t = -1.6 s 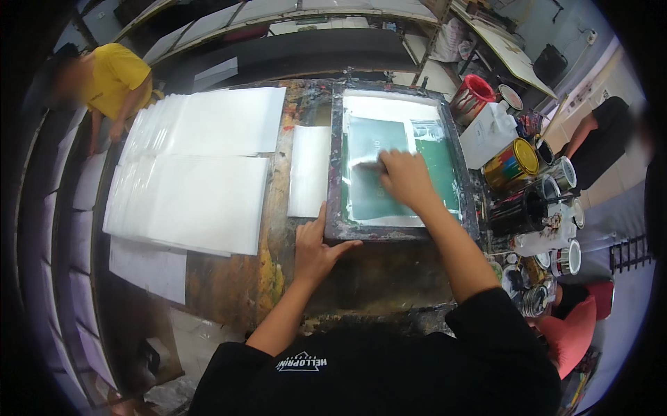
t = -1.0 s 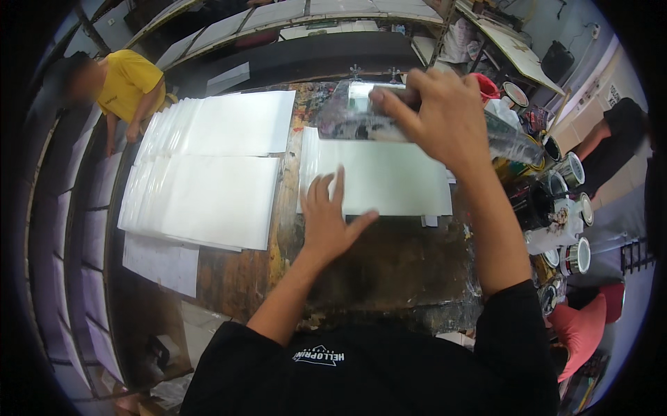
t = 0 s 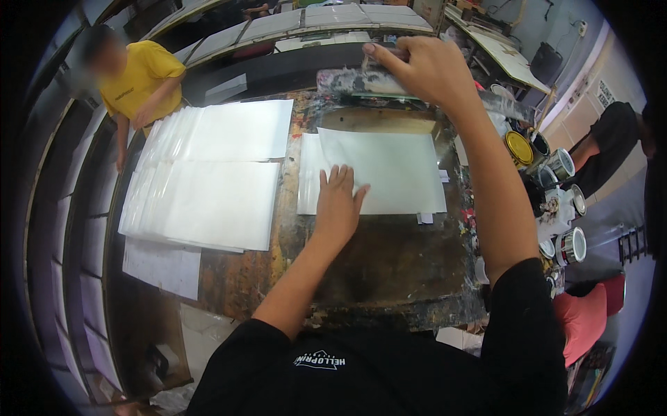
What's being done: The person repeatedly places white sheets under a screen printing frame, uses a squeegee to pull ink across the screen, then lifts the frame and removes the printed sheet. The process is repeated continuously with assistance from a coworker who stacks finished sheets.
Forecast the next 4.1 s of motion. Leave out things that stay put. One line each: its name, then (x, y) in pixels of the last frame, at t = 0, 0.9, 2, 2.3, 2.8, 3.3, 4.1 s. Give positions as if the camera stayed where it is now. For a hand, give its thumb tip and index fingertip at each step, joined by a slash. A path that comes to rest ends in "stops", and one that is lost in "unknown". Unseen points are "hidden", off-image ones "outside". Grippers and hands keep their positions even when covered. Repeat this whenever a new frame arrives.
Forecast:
screen printing frame with green mesh: (419, 94) (414, 84) (414, 120) (400, 161) (396, 163) (395, 162) (411, 97)
small squeegee: (398, 55) (390, 37) (394, 88) (384, 203) (379, 141) (379, 154) (395, 61)
white plastic sheet: (380, 172) (121, 159) (121, 159) (121, 159) hidden hidden hidden
white plastic sheet: hidden (371, 178) (316, 175) (316, 175) (316, 175) (316, 175) (372, 173)
left hand: (368, 188)/(348, 168) (398, 210)/(397, 188) (381, 181)/(360, 155) (364, 236)/(329, 197) (362, 251)/(329, 206) (364, 245)/(328, 202) (317, 208)/(308, 209)
right hand: (369, 54)/(408, 64) (363, 29)/(410, 59) (369, 90)/(400, 81) (396, 213)/(388, 195) (381, 150)/(378, 140) (383, 162)/(384, 153) (367, 63)/(414, 77)

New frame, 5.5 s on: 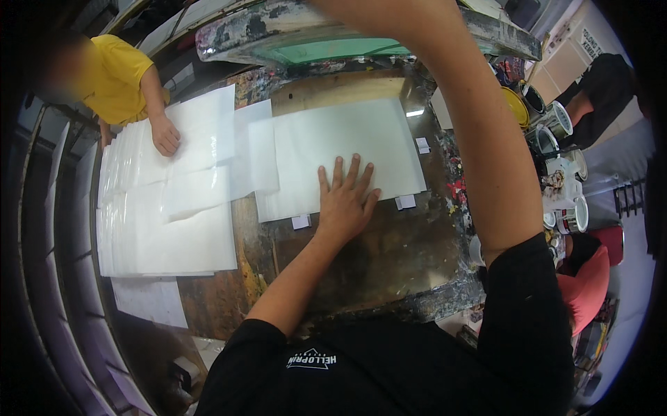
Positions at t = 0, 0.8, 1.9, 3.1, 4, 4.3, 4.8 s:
screen printing frame with green mesh: (360, 40) (362, 69) (357, 135) (352, 68) (354, 52) (358, 55) (365, 51)
small squeegee: hidden (321, 26) (329, 79) (319, 23) hidden hidden hidden
white plastic sheet: hidden (337, 162) (337, 162) (332, 158) (216, 176) stops
right hand: outside/(357, 4) (281, 43)/(343, 32) (332, 92)/(329, 79) (277, 32)/(355, 32) (257, 2)/(349, 18) outside/(354, 18) (258, 2)/(347, 17)

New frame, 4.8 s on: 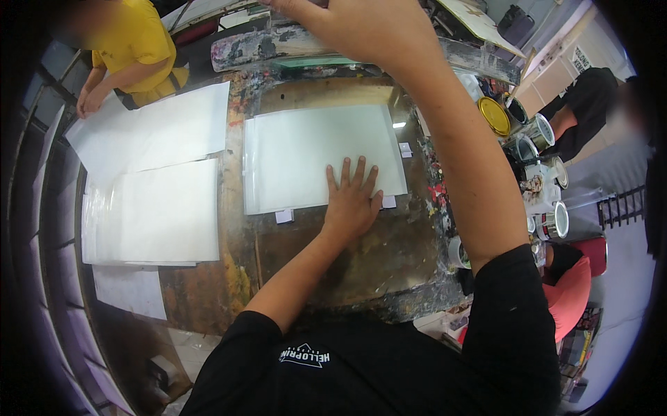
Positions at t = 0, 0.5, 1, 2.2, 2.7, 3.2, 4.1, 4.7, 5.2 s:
screen printing frame with green mesh: (360, 54) (352, 58) (365, 101) (343, 136) (338, 112) (346, 60) (354, 60) (357, 54) (351, 50)
small squeegee: hidden (316, 9) (332, 86) (333, 133) (336, 107) (329, 17) hidden hidden hidden
white plastic sheet: (325, 157) (322, 157) (330, 170) (330, 170) (330, 170) (318, 157) (210, 168) stops
left hand: (379, 193)/(374, 166) (389, 197)/(378, 167) (322, 167)/(277, 127) (324, 235)/(278, 192) (313, 173)/(255, 134) (271, 187)/(266, 196) (367, 191)/(360, 165) (368, 186)/(365, 164) (370, 189)/(369, 165)
right hand: (271, 0)/(346, 22) (277, 7)/(342, 25) (298, 98)/(339, 68) (338, 142)/(337, 127) (305, 110)/(354, 98) (288, 20)/(346, 24) (278, 6)/(351, 26) outside/(344, 14) outside/(348, 24)

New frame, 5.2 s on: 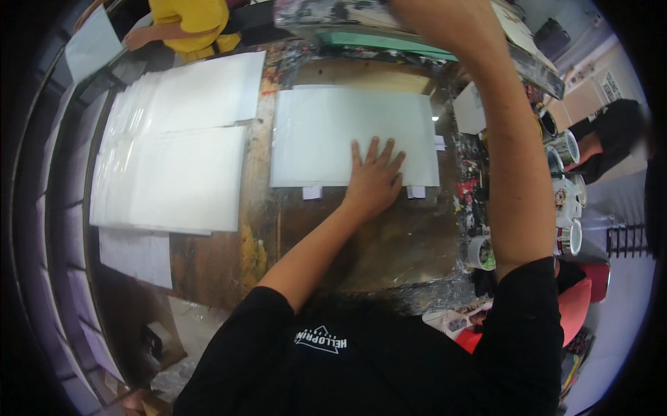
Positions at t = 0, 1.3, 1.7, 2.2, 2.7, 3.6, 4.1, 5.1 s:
screen printing frame with green mesh: (412, 33) (383, 128) (381, 124) (394, 111) (415, 40) (421, 48) (418, 48) (419, 42)
small squeegee: hidden (364, 122) (365, 79) (378, 152) outside stops
white plastic sheet: (355, 137) (287, 136) (287, 136) (287, 136) (361, 137) (228, 138) (228, 138) hidden
left hand: (399, 177)/(400, 152) (342, 223)/(306, 177) (346, 220)/(307, 171) (346, 177)/(301, 138) (300, 169)/(283, 146) (393, 183)/(386, 166) (403, 172)/(392, 166) (413, 205)/(394, 159)
right hand: outside/(408, 8) (369, 133)/(367, 121) (370, 88)/(369, 77) (362, 157)/(393, 140) outside/(407, 14) outside/(406, 14) outside/(407, 13) outside/(400, 12)

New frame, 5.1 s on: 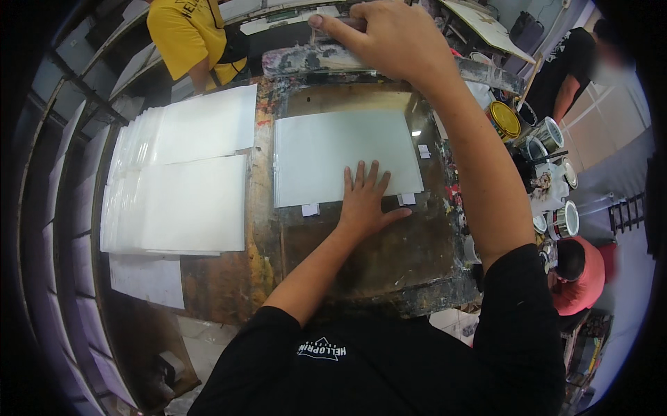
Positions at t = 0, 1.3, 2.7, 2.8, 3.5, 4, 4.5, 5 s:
screen printing frame with green mesh: (386, 62) (369, 145) (386, 93) (385, 89) (378, 136) (371, 144) (372, 144) (394, 113)
small squeegee: (352, 25) (350, 176) (354, 49) (352, 44) (357, 181) (349, 128) (349, 123) (358, 108)
white plastic sheet: (347, 157) (289, 163) (349, 162) (351, 162) (288, 160) stops
left hand: (407, 212)/(385, 173) (341, 237)/(304, 195) (302, 195)/(279, 183) (300, 202)/(279, 192) (347, 214)/(304, 170) (345, 238)/(305, 196) (344, 232)/(301, 192) (326, 156)/(276, 123)
right hand: (318, 31)/(368, 38) (363, 184)/(355, 169) (321, 60)/(377, 63) (321, 53)/(378, 58) (372, 184)/(365, 160) (358, 134)/(352, 122) (355, 133)/(353, 121) (331, 113)/(376, 99)

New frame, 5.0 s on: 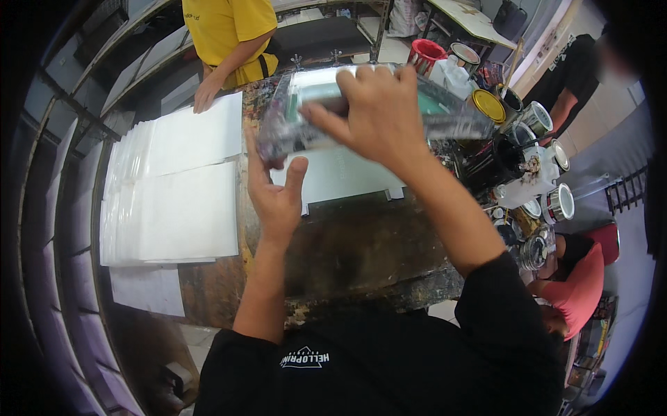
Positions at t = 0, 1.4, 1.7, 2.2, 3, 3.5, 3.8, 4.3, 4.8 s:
screen printing frame with green mesh: (370, 109) (358, 65) (358, 58) (357, 59) (359, 142) (353, 140) (353, 139) (361, 130) (334, 66)
small squeegee: (333, 107) (318, 27) (318, 16) (334, 109) (348, 201) (330, 105) (330, 103) (344, 173) (324, 33)
white plastic sheet: hidden (334, 159) (336, 154) (341, 157) (273, 156) (273, 156) (273, 156) (273, 156) (338, 156)
left hand: (307, 157)/(258, 129) (354, 203)/(359, 192) (374, 208)/(360, 175) (390, 226)/(367, 178) (327, 229)/(292, 193) (333, 237)/(295, 197) (332, 233)/(290, 195) (319, 200)/(280, 173) (294, 202)/(284, 200)
right hand: (308, 115)/(352, 97) (289, 25)/(346, 38) (285, 18)/(343, 34) (287, 18)/(347, 29) (363, 210)/(353, 195) (338, 110)/(334, 101) (335, 112)/(331, 100) (330, 180)/(356, 156) (293, 42)/(348, 43)

